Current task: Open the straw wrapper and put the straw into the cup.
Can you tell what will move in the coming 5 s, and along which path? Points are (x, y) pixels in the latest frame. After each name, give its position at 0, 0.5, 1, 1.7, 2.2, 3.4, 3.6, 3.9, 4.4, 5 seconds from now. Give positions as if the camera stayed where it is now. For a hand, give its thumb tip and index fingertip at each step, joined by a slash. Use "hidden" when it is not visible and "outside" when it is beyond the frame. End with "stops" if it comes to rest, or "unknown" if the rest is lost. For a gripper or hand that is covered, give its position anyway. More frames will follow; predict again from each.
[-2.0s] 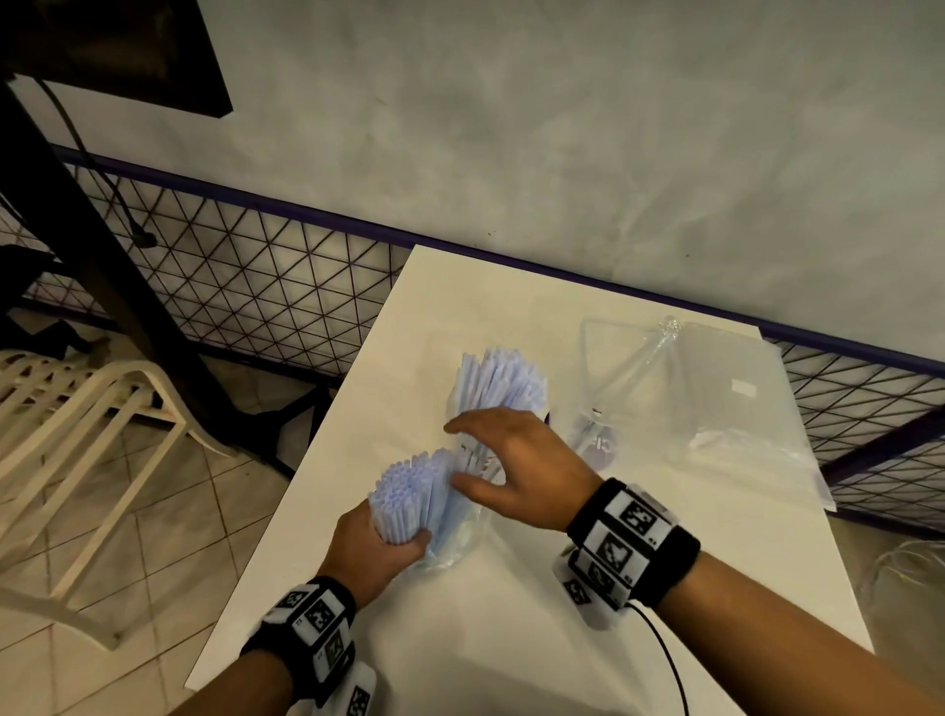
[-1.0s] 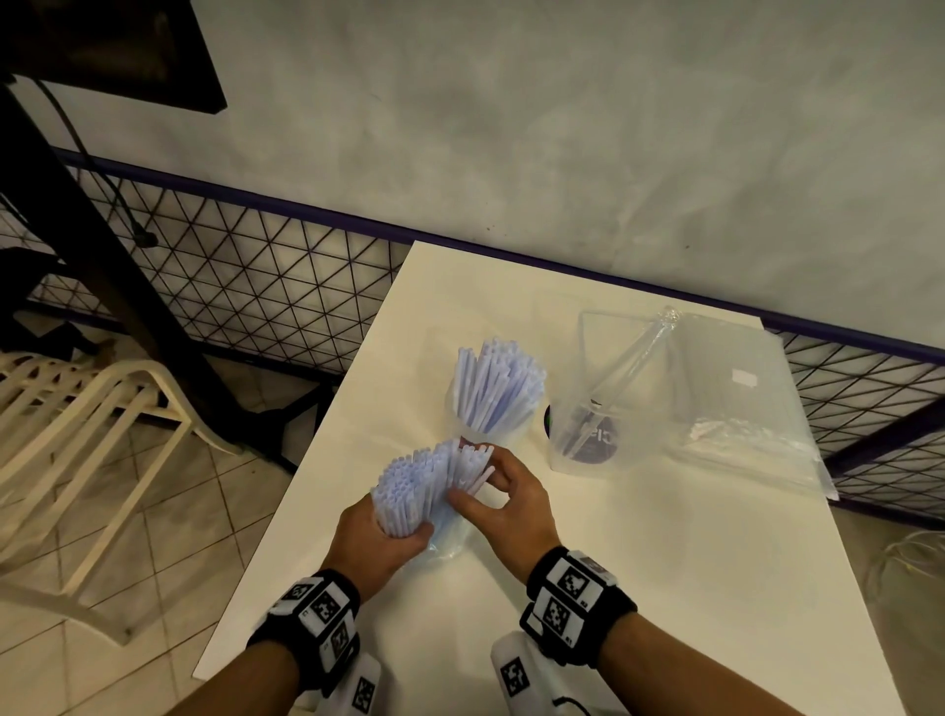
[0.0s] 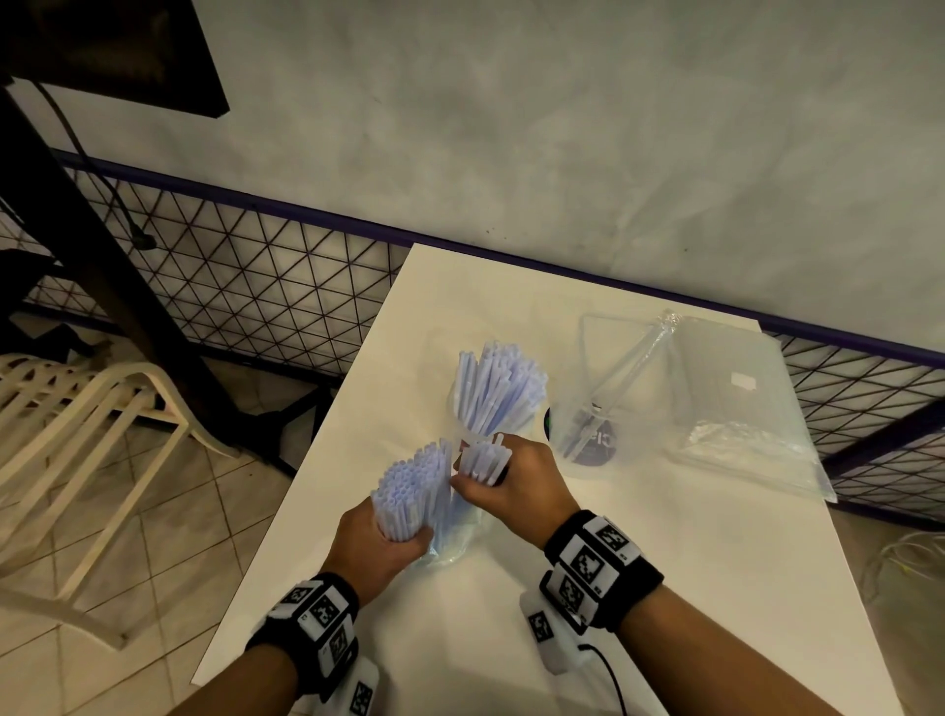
small bunch of pale blue straws: (481, 465) (529, 376) (514, 384) hidden hidden hidden hidden hidden hidden hidden
small bunch of pale blue straws: hidden hidden hidden hidden hidden (469, 482) (474, 485) (477, 484) (504, 431) (512, 388)
right hand: (458, 478)/(476, 475) (510, 373)/(517, 365) (494, 366)/(534, 301) (454, 387)/(449, 334) (467, 382)/(437, 359) (474, 513)/(487, 447) (458, 517)/(464, 454) (454, 498)/(455, 489) (484, 431)/(492, 420) (496, 371)/(528, 302)

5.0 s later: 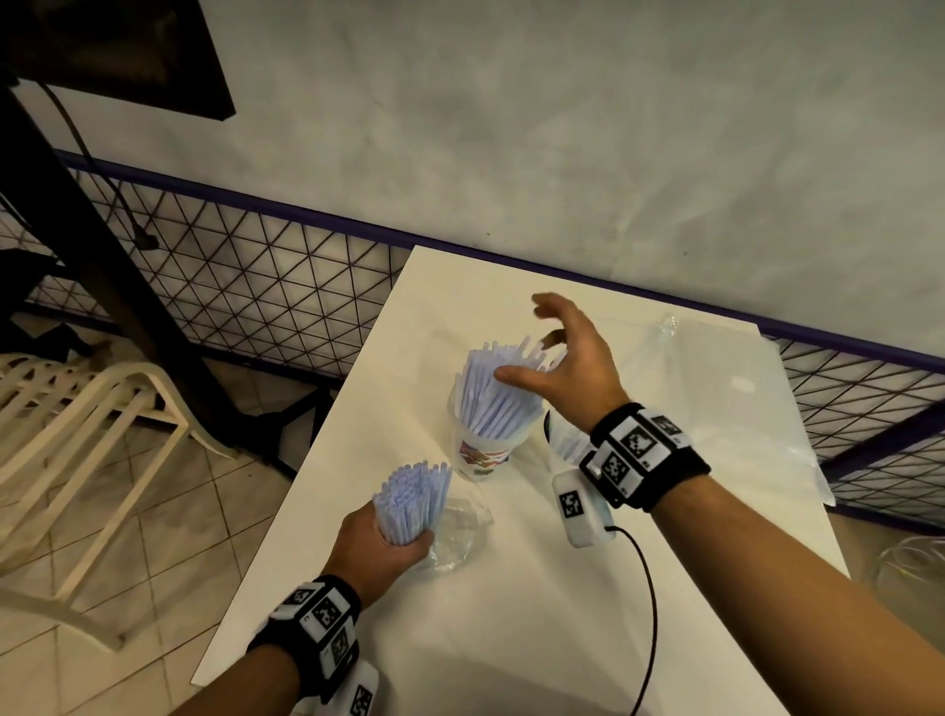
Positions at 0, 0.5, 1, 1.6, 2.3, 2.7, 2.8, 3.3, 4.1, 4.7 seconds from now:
small bunch of pale blue straws: hidden hidden hidden (451, 484) (472, 488) (485, 460) (502, 430) (533, 369) hidden hidden
right hand: (497, 373)/(529, 305) (467, 393)/(471, 339) (460, 385)/(441, 354) (434, 509)/(425, 465) (456, 504)/(475, 506) (471, 463)/(471, 462) (494, 422)/(493, 419) (519, 364)/(524, 361) (455, 405)/(463, 345) (468, 363)/(468, 348)

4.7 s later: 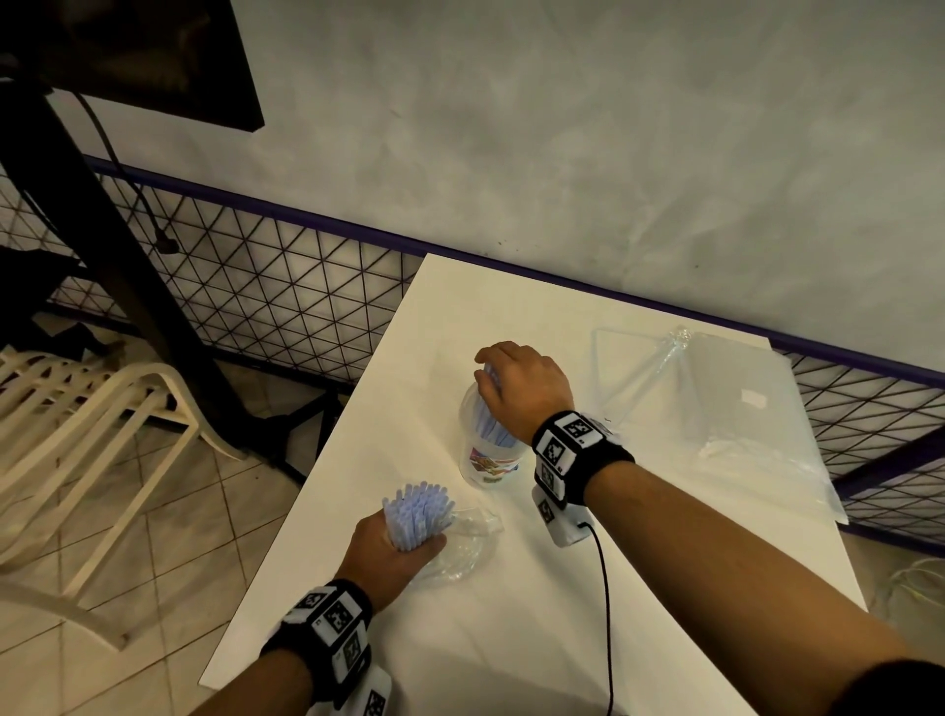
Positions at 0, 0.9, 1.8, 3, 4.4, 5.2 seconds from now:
clear plastic straw wrapper: (464, 546) (453, 559) (451, 561) (458, 552) (459, 545) (458, 542)
small bunch of pale blue straws: hidden hidden (467, 501) (493, 479) hidden hidden
right hand: (481, 371)/(481, 357) (464, 517)/(433, 468) (449, 516)/(447, 502) (472, 481)/(489, 482) (459, 409)/(476, 347) (487, 377)/(494, 368)

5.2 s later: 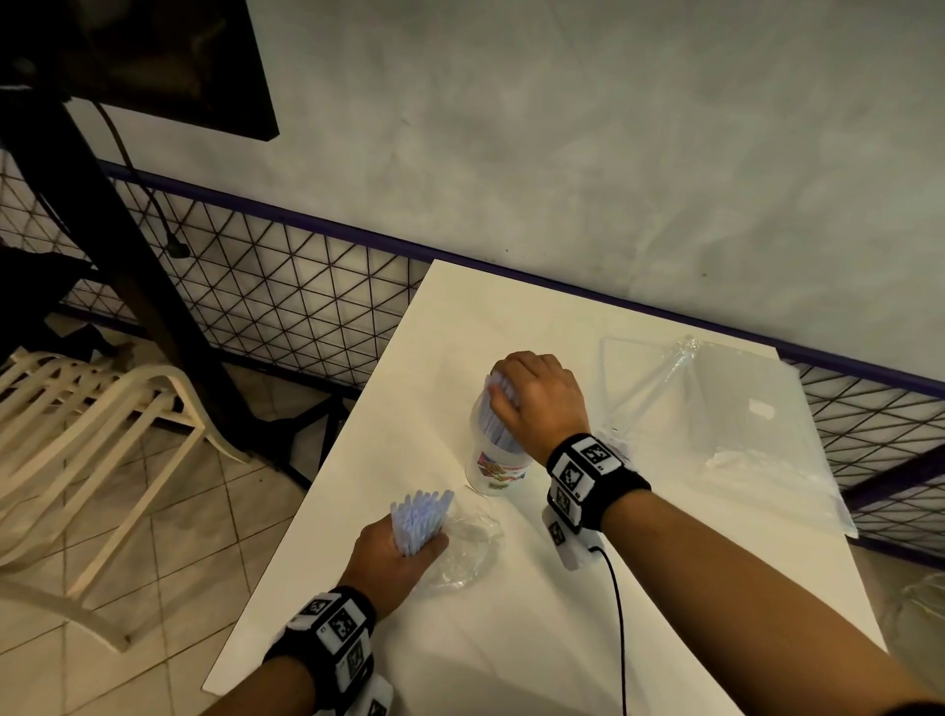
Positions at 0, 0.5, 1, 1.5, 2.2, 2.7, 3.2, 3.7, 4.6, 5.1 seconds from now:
small bunch of pale blue straws: hidden hidden hidden hidden (477, 501) (519, 428) (528, 388) hidden hidden hidden
right hand: (494, 385)/(501, 376) (487, 390)/(490, 344) (502, 387)/(485, 361) (461, 512)/(421, 464) (454, 507)/(483, 513) (505, 421)/(516, 428) (504, 392)/(512, 378) (478, 400)/(475, 364) (437, 541)/(418, 493) (445, 512)/(448, 509)

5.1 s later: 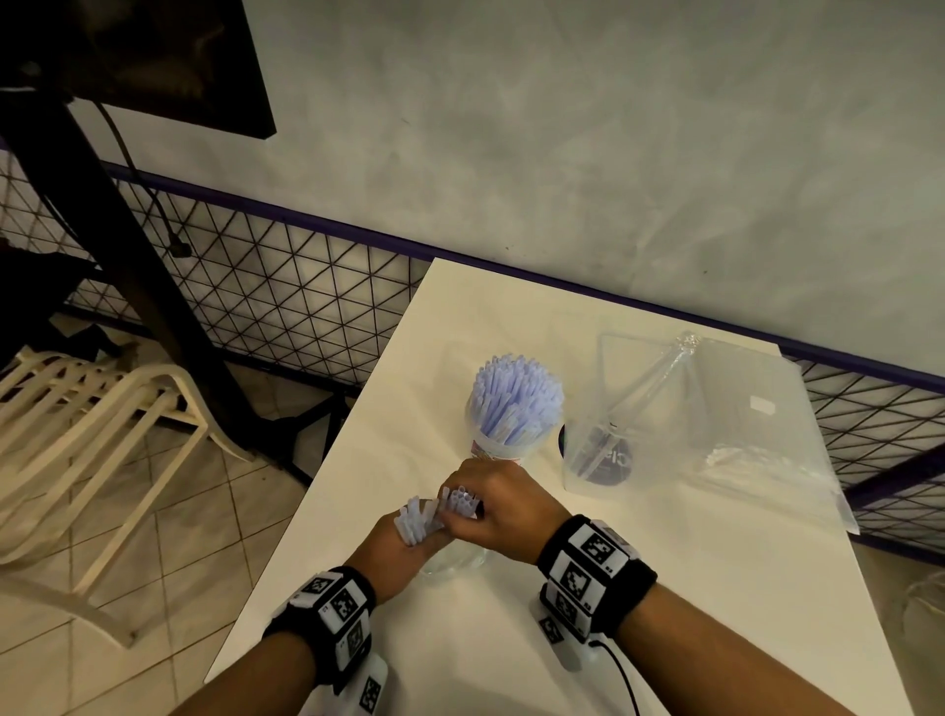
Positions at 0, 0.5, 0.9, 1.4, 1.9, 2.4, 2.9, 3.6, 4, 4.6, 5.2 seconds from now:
small bunch of pale blue straws: (459, 503) (477, 496) (535, 407) (535, 374) hidden hidden hidden hidden hidden hidden hidden
right hand: (443, 507)/(446, 505) (451, 509)/(457, 512) (532, 396)/(531, 390) (517, 381)/(525, 380) (482, 372)/(504, 317) (460, 373)/(457, 359) (453, 378)/(457, 366) (456, 380)/(472, 343) (476, 364)/(472, 341) (472, 367)/(459, 348) (407, 549)/(421, 524)

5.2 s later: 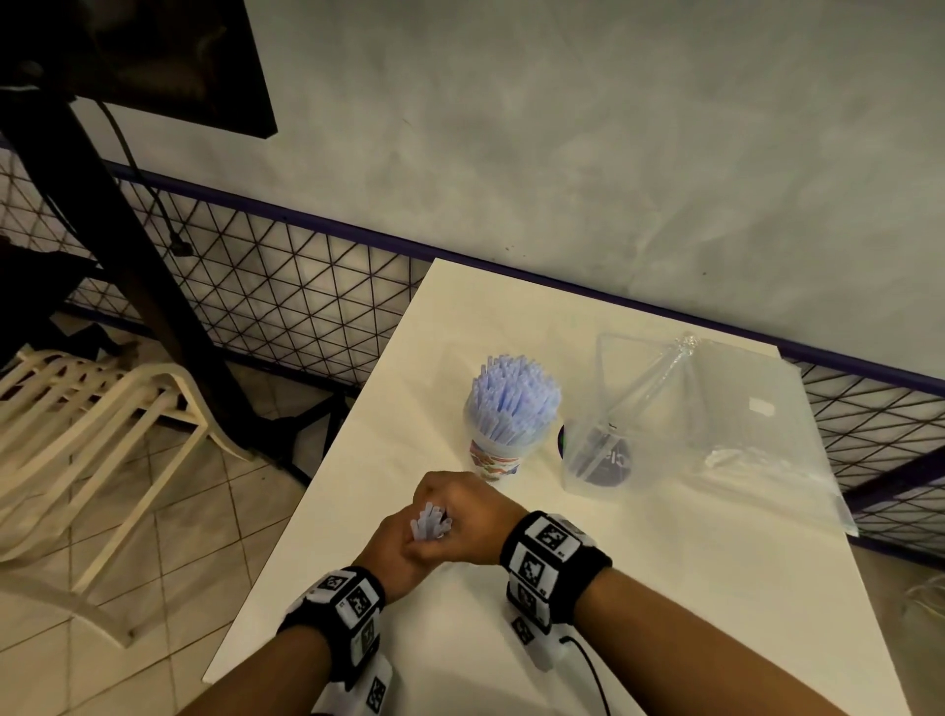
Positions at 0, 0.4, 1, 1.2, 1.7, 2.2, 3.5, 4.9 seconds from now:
bundle of pale blue straws: (431, 523) (465, 505) hidden hidden hidden hidden hidden hidden
left hand: (456, 540)/(455, 522) (462, 566)/(452, 495) unknown
right hand: (405, 547)/(420, 523) (444, 512)/(471, 509) unknown

